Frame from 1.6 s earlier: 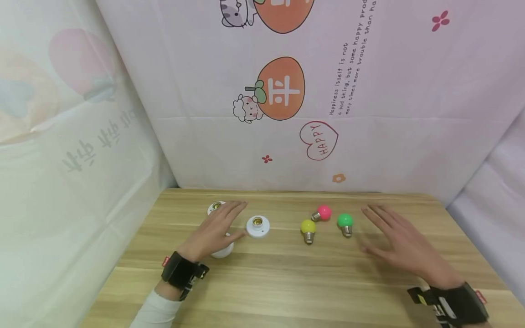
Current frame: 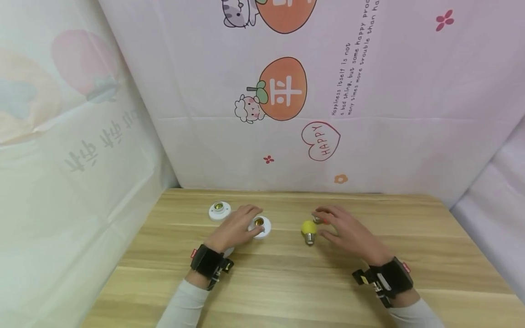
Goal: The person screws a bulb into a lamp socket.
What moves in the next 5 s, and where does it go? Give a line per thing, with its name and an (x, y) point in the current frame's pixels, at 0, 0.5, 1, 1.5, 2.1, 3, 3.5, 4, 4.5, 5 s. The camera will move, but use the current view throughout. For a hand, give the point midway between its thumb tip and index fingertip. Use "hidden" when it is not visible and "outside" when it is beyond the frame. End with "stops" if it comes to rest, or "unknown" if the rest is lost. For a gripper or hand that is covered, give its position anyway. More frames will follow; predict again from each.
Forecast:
yellow light bulb: (309, 231) (309, 231) (307, 233) (309, 234) (309, 234) (309, 235) (308, 234) (303, 231) (298, 233) (295, 234)
white lamp socket: (261, 226) (261, 226) (261, 226) (262, 228) (263, 230) (267, 233) (270, 236) (273, 238) (277, 241) (279, 242)
left hand: (268, 220) (268, 222) (270, 225) (268, 228) (268, 231) (277, 237) (280, 238) (284, 242) (288, 245) (290, 246)
right hand: (321, 224) (311, 229) (312, 231) (313, 233) (313, 233) (313, 235) (310, 233) (307, 233) (302, 235) (300, 236)

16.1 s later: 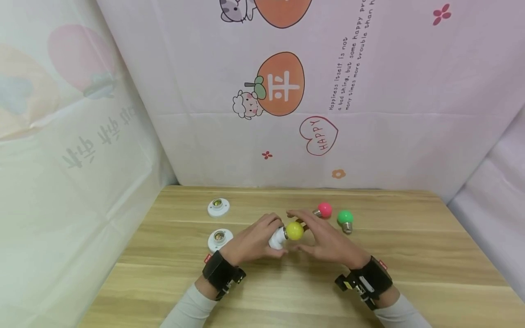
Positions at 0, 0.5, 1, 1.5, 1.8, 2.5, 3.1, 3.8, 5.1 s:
yellow light bulb: (294, 231) (294, 232) (294, 232) (294, 234) (295, 235) (295, 232) (296, 231) (305, 234) (310, 233)
white lamp socket: (278, 238) (278, 238) (278, 239) (279, 240) (280, 240) (280, 239) (286, 242) (299, 243) (308, 242)
right hand: (296, 231) (297, 234) (297, 234) (296, 236) (296, 238) (296, 234) (297, 232) (307, 236) (312, 235)

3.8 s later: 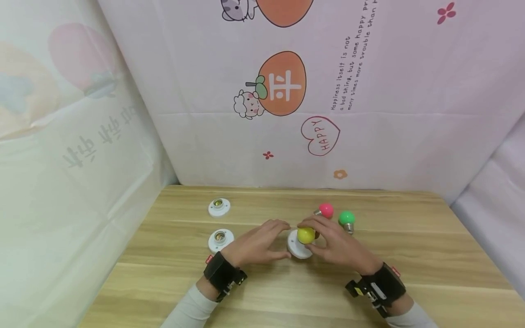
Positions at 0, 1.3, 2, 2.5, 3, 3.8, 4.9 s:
left hand: (295, 241) (292, 241) (293, 242) (282, 234) (259, 232) (242, 239) (237, 242)
right hand: (308, 237) (313, 236) (311, 235) (322, 225) (337, 217) (345, 218) (348, 216)

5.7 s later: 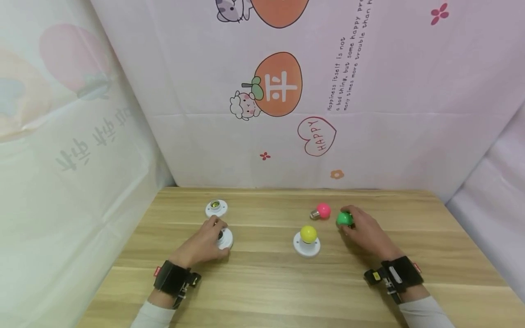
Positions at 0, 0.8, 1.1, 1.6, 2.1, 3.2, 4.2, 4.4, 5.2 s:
green light bulb: (345, 220) (342, 217) (340, 217) (337, 216) (334, 216) (327, 214) (320, 214) (321, 214) (316, 213)
white lamp socket: (225, 238) (229, 233) (233, 231) (239, 229) (244, 226) (255, 222) (264, 220) (266, 220) (272, 218)
left hand: (233, 239) (238, 234) (242, 232) (249, 231) (255, 228) (266, 224) (275, 222) (276, 222) (283, 221)
right hand: (347, 218) (340, 217) (339, 217) (332, 214) (332, 215) (328, 215) (321, 214) stops

